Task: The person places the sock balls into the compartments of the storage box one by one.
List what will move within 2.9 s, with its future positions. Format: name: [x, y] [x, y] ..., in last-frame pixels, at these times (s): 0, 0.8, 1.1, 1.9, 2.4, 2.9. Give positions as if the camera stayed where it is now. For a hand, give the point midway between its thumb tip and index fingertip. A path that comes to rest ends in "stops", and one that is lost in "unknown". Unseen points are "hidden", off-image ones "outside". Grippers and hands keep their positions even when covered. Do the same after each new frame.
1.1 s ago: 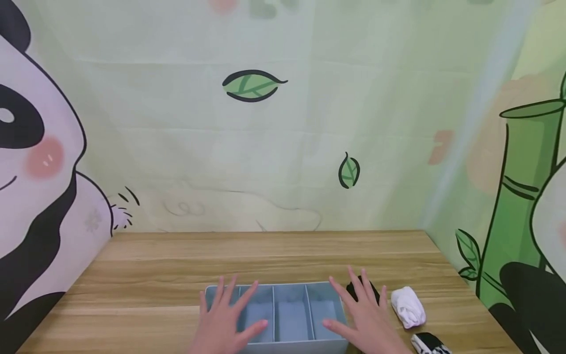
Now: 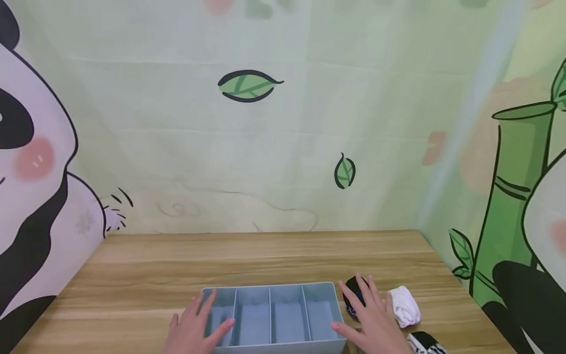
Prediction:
left hand: [226, 293] [210, 300] stops
right hand: [327, 289] [333, 291] [338, 290] [349, 292] [364, 299] [381, 304]

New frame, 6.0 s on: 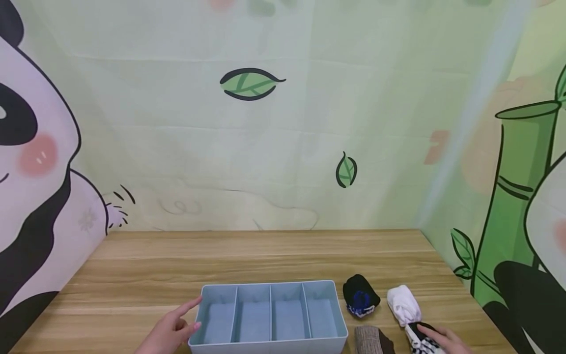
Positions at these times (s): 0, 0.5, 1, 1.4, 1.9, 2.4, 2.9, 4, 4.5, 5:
black and white patterned sock ball: hidden [415, 333] [400, 326] [386, 319] [369, 313] [353, 311] [342, 306] [322, 310] [322, 315] [323, 316]

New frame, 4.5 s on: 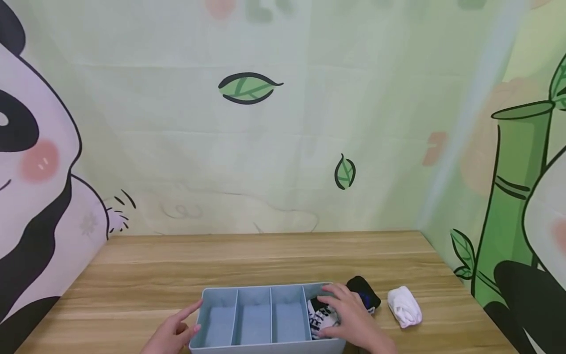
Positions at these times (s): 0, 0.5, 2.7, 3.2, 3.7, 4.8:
two-tone brown sock ball: hidden hidden [373, 342] [373, 342] [371, 341] [366, 316]
right hand: [310, 305] [318, 303] [353, 330] [355, 332] [354, 329] [349, 303]

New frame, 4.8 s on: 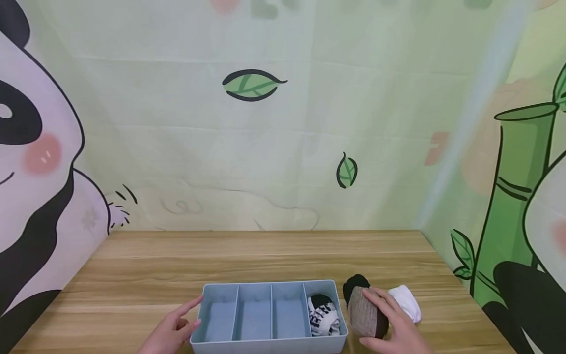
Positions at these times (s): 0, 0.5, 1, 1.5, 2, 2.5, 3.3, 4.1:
two-tone brown sock ball: [367, 314] [357, 308] [346, 305] [335, 303] [325, 301] [311, 301] [292, 305] [289, 308]
right hand: [350, 301] [341, 296] [332, 293] [322, 291] [312, 290] [300, 292] [281, 296] [278, 299]

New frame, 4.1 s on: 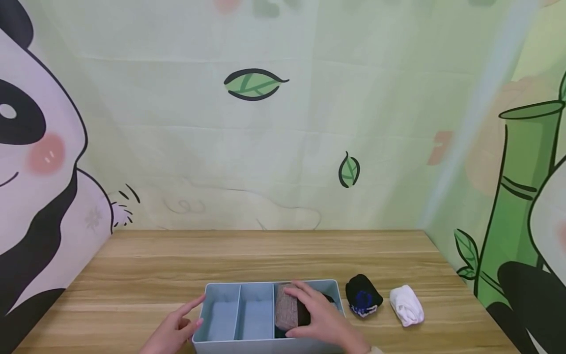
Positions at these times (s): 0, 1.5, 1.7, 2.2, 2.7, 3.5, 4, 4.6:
right hand: [280, 299] [297, 297] [302, 296] [316, 294] [331, 294] [358, 293] [370, 292] [379, 290]

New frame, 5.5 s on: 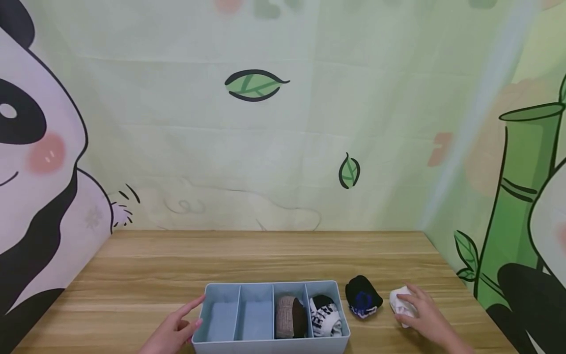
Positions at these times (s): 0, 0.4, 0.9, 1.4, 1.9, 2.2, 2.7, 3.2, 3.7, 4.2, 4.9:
white sock ball: [404, 306] [403, 305] [402, 308] [401, 306] [402, 303] [400, 298] [391, 295] [376, 292] [364, 289] [351, 285] [333, 285]
right hand: [382, 296] [381, 299] [381, 305] [381, 304] [382, 299] [380, 293] [372, 291] [359, 288] [348, 285] [335, 283] [318, 284]

